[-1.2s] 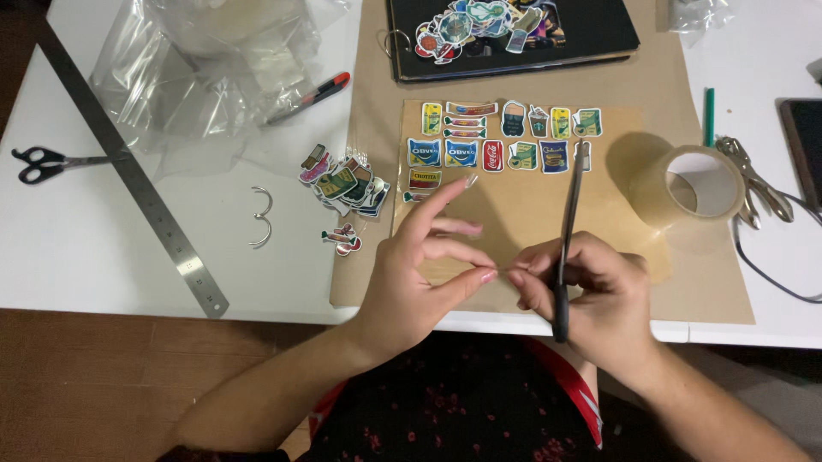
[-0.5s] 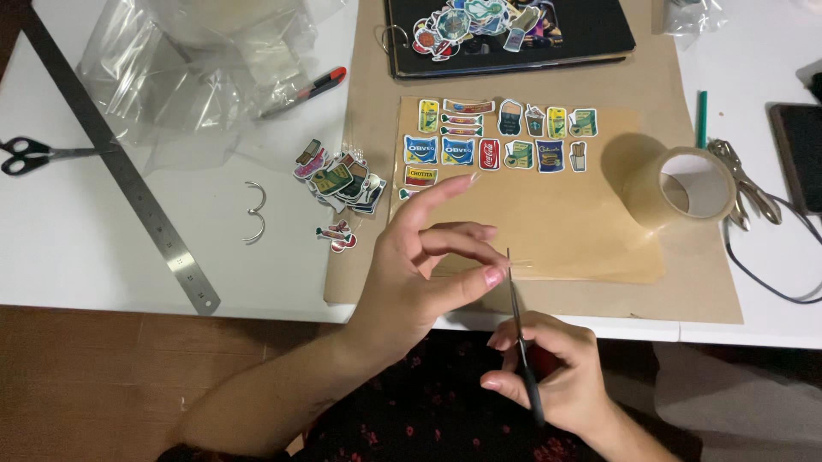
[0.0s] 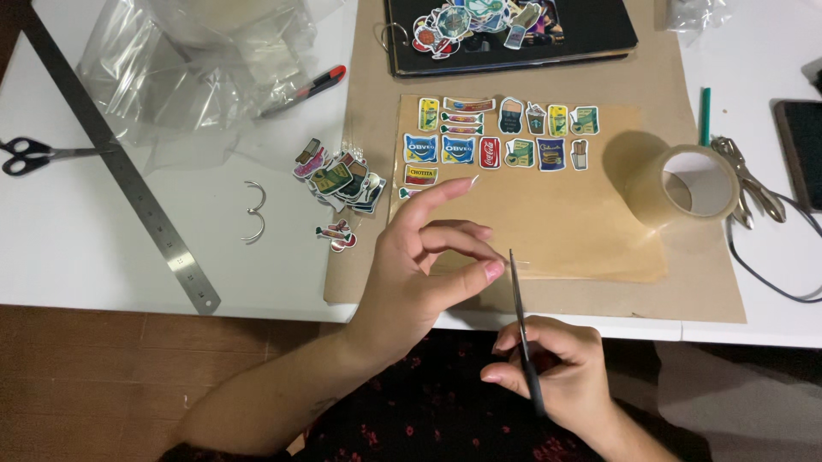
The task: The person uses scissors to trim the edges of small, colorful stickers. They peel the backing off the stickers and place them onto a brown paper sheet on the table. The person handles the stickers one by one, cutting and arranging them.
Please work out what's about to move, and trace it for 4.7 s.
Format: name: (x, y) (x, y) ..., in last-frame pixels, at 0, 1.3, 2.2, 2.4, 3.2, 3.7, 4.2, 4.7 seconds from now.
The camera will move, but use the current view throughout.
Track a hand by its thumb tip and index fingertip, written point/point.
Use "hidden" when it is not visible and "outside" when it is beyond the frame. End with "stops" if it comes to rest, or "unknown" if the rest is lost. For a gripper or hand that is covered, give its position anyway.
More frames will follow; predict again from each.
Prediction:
large black-handled scissors: (523, 341) (578, 352) (574, 351) (574, 350) (560, 245) stops
green snack-packet sticker: (331, 178) (331, 178) (331, 178) (331, 178) (331, 178) (327, 171) (327, 145) (391, 289)
small piece of clear tape: (514, 264) (525, 272) (522, 279) hidden hidden hidden hidden hidden
left hand: (501, 266)/(474, 185) (514, 280)/(478, 162) (513, 284)/(495, 170) (504, 280)/(495, 175) (305, 280)/(193, 226) (264, 295)/(163, 245) (277, 301)/(210, 203) (384, 304)/(342, 289)
right hand: (484, 376)/(502, 352) (655, 382)/(596, 402) (647, 377)/(590, 403) (648, 379)/(588, 406) (471, 244)/(457, 248) (336, 194)/(329, 164) (342, 153)/(340, 136) (447, 302)/(429, 299)

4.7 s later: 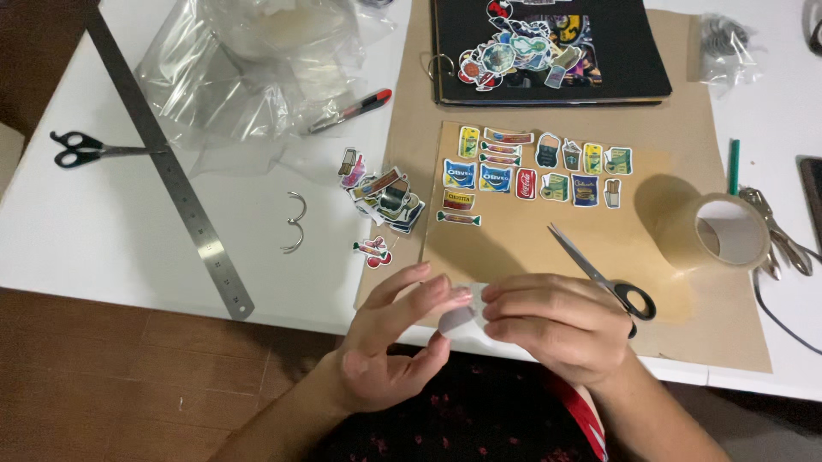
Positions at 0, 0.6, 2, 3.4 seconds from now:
green snack-packet sticker: (464, 313) (493, 319) (459, 251) (457, 243)
left hand: (437, 325)/(414, 308) (438, 321)/(380, 376) (445, 281)/(404, 243) (447, 282)/(410, 235)
right hand: (515, 330)/(490, 325) (524, 337)/(514, 332) (470, 241)/(469, 231) (469, 239)/(467, 242)

